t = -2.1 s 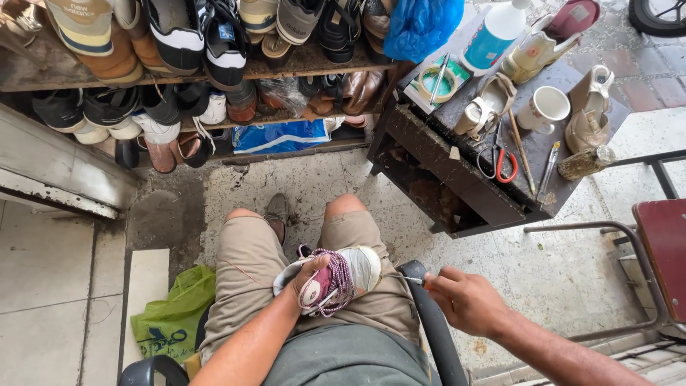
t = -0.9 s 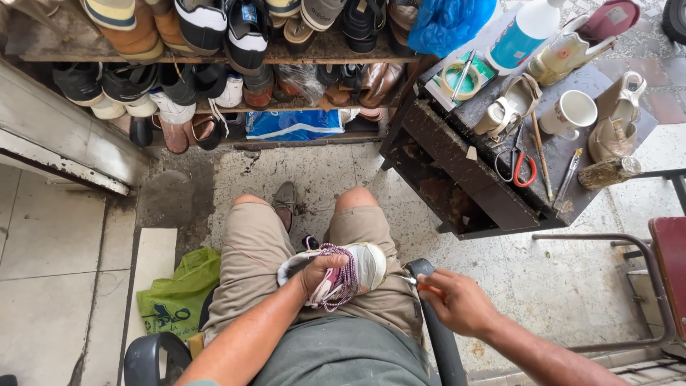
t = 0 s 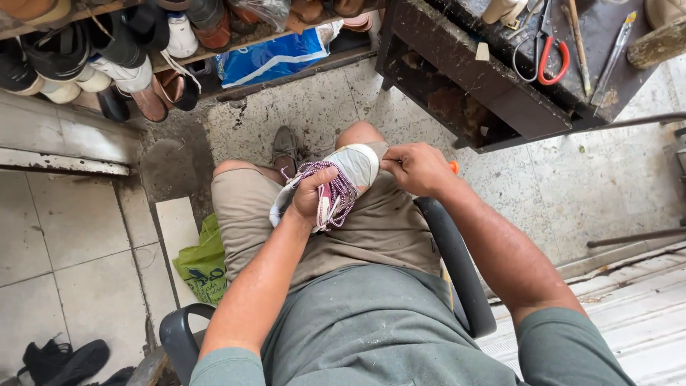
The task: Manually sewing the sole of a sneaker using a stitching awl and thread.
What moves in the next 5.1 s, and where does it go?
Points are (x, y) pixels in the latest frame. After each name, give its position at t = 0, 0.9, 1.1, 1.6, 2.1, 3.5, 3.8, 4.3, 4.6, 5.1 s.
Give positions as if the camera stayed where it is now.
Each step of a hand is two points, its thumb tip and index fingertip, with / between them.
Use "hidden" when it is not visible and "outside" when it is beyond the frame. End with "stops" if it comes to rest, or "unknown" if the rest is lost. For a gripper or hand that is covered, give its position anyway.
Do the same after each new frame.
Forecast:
white and pink sneaker with purple laces: (332, 186) (326, 178) (321, 163) (327, 181) (326, 175) (327, 182) (328, 183) (330, 178) (335, 179) (340, 186)
stitching awl with orange handle: (423, 164) (406, 160) (406, 160) (406, 160) (406, 160) (406, 160) (406, 160) (406, 160) (408, 157) (433, 173)
thin tan sewing thread: hidden hidden hidden (209, 209) hidden (221, 213) (278, 224) hidden hidden hidden
left hand: (340, 163)/(359, 161) (330, 174)/(332, 183) (329, 173)/(322, 177) (180, 219)/(165, 210) (263, 218)/(251, 203) (146, 250)/(128, 233) (201, 260)/(190, 236) (304, 166)/(331, 168) (298, 157)/(347, 162) (315, 173)/(348, 169)
right hand: (384, 158)/(385, 164) (344, 187)/(350, 159) (308, 201)/(320, 172) (343, 181)/(350, 172) (344, 182)/(347, 161) (347, 188)/(348, 170) (348, 191)/(349, 174) (336, 199)/(337, 181) (390, 158)/(389, 159) (389, 170)/(391, 180)

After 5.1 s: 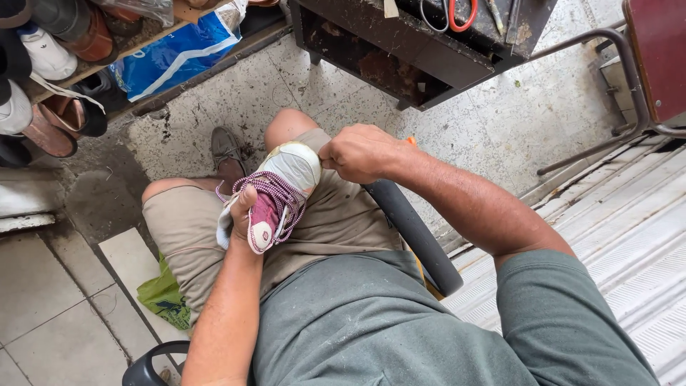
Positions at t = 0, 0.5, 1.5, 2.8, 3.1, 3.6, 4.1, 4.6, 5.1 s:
white and pink sneaker with purple laces: (273, 193) (276, 198) (264, 193) (258, 196) (260, 195) (264, 193) (270, 192) (267, 191) (259, 196)
stitching awl with orange handle: (370, 153) (375, 153) (348, 156) (336, 247) stops
thin tan sewing thread: hidden hidden hidden (297, 158) (304, 169) (334, 169) (364, 175) (369, 141) (328, 155)
left hand: (241, 186)/(278, 173) (264, 195)/(282, 175) (252, 164)/(267, 172) (237, 179)/(265, 173) (237, 180)/(264, 172) (244, 175)/(261, 169) (254, 174)/(266, 177) (250, 176)/(263, 181) (212, 193)/(249, 178)
right hand: (324, 161)/(331, 170) (330, 156)/(327, 167) (297, 178)/(305, 166) (296, 135)/(309, 117) (339, 130)/(340, 118) (407, 169)/(396, 161) (443, 198)/(446, 187) (419, 126)/(406, 123) (366, 142)/(362, 153)

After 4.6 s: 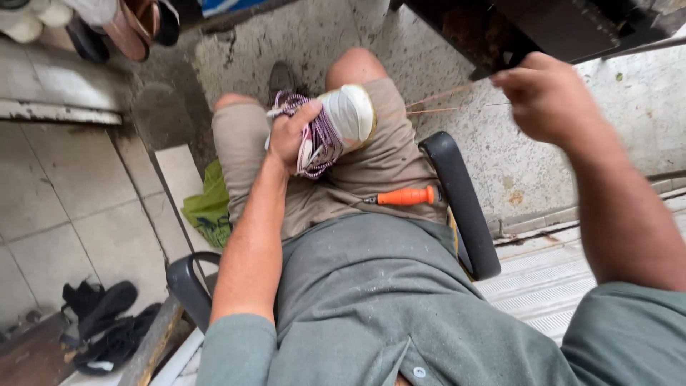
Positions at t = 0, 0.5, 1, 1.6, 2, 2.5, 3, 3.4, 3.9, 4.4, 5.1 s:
white and pink sneaker with purple laces: (326, 127) (320, 129) (316, 126) (316, 126) (312, 123) (315, 127) (308, 131) (309, 125) (309, 115) (317, 140) (322, 145)
stitching awl with orange handle: (386, 197) (386, 197) (386, 197) (386, 197) (386, 197) (386, 197) (386, 197) (386, 197) (382, 201) (424, 190) (409, 162)
thin tan sewing thread: (445, 95) (394, 95) (413, 88) (326, 138) (240, 187) (233, 201) hidden hidden hidden (334, 103) (334, 103)
left hand: (315, 105)/(325, 114) (278, 112)/(314, 107) (134, 196)/(120, 198) (291, 188)/(278, 169) (253, 189)/(268, 202) (202, 202)/(208, 226) (184, 213)/(191, 240) (257, 162)/(200, 129) (375, 140)/(328, 57) (343, 164)/(338, 81) (346, 174)/(348, 94)
right hand: (508, 87)/(494, 81) (449, 90)/(441, 102) (443, 76)/(442, 90) (445, 88)/(467, 42) (340, 120)/(356, 96) (349, 118)/(383, 108) (346, 118)/(368, 98) (403, 162)/(408, 133) (388, 216)/(390, 199) (441, 200)/(430, 185) (417, 179)/(416, 157)

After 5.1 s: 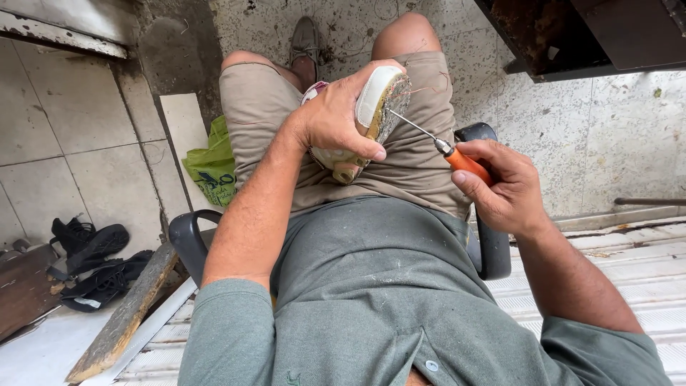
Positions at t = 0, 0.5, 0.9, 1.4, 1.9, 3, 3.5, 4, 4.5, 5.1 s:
white and pink sneaker with purple laces: (357, 121) (359, 122) (359, 122) (360, 122) (362, 121) (369, 123) (364, 133) stops
stitching awl with orange handle: (451, 154) (452, 155) (453, 156) (454, 156) (467, 156) (470, 167) (465, 171) (467, 171) (465, 170) (461, 169)
left hand: (380, 156)/(398, 68) (382, 159)/(403, 72) (383, 158)/(404, 74) (383, 156)/(404, 74) (392, 160)/(413, 74) (393, 168)/(420, 99) (397, 149)/(414, 98) (397, 153)/(414, 102) (397, 150)/(413, 104) (392, 150)/(409, 106)
right hand: (456, 174)/(459, 150) (457, 176)/(462, 151) (458, 177)/(463, 152) (460, 175)/(463, 152) (474, 178)/(476, 151) (473, 185)/(474, 164) (470, 188)/(468, 167) (474, 187)/(471, 167) (467, 185)/(466, 167) (464, 184)/(465, 171)

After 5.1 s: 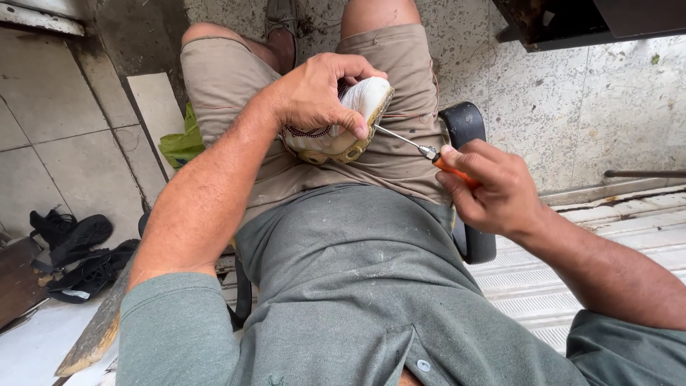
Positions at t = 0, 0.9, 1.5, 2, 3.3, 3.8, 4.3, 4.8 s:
white and pink sneaker with purple laces: (338, 120) (337, 118) (336, 120) (335, 119) (347, 125) (348, 129) (355, 153) (355, 162)
stitching awl with orange handle: (437, 159) (435, 152) (435, 152) (434, 151) (458, 163) (465, 168) (475, 179) (480, 188)
left hand: (365, 137)/(384, 87) (365, 131)/(378, 87) (364, 132)/(375, 91) (362, 130)/(372, 93) (288, 126)/(278, 107) (300, 125)/(286, 105) (310, 158)/(346, 152) (342, 149)/(390, 140)
right hand: (443, 173)/(444, 159) (439, 169)/(439, 152) (438, 170)/(438, 155) (442, 168)/(439, 151) (461, 172)/(458, 155) (467, 180)/(467, 159) (478, 191)/(474, 169) (484, 201)/(479, 179)

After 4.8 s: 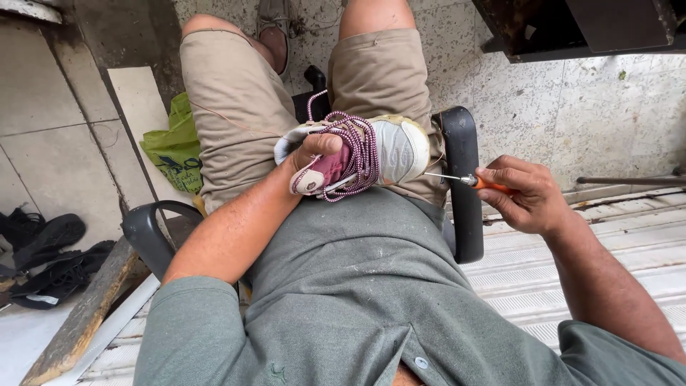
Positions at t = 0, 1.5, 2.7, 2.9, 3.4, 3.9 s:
white and pink sneaker with purple laces: (356, 153) (346, 136) (341, 135) stops
stitching awl with orange handle: (476, 181) (459, 175) (451, 174) (452, 169) (448, 172) (445, 168)
left hand: (344, 138)/(390, 133) (381, 132)/(373, 147) (392, 138)/(388, 140) (387, 139)/(386, 139) (391, 138)/(385, 139) (392, 141)/(388, 138)
right hand: (480, 193)/(475, 172) (461, 185)/(459, 175) (454, 184)/(457, 176) (459, 177)/(459, 169) (450, 180)/(450, 171) (448, 176)/(452, 169)

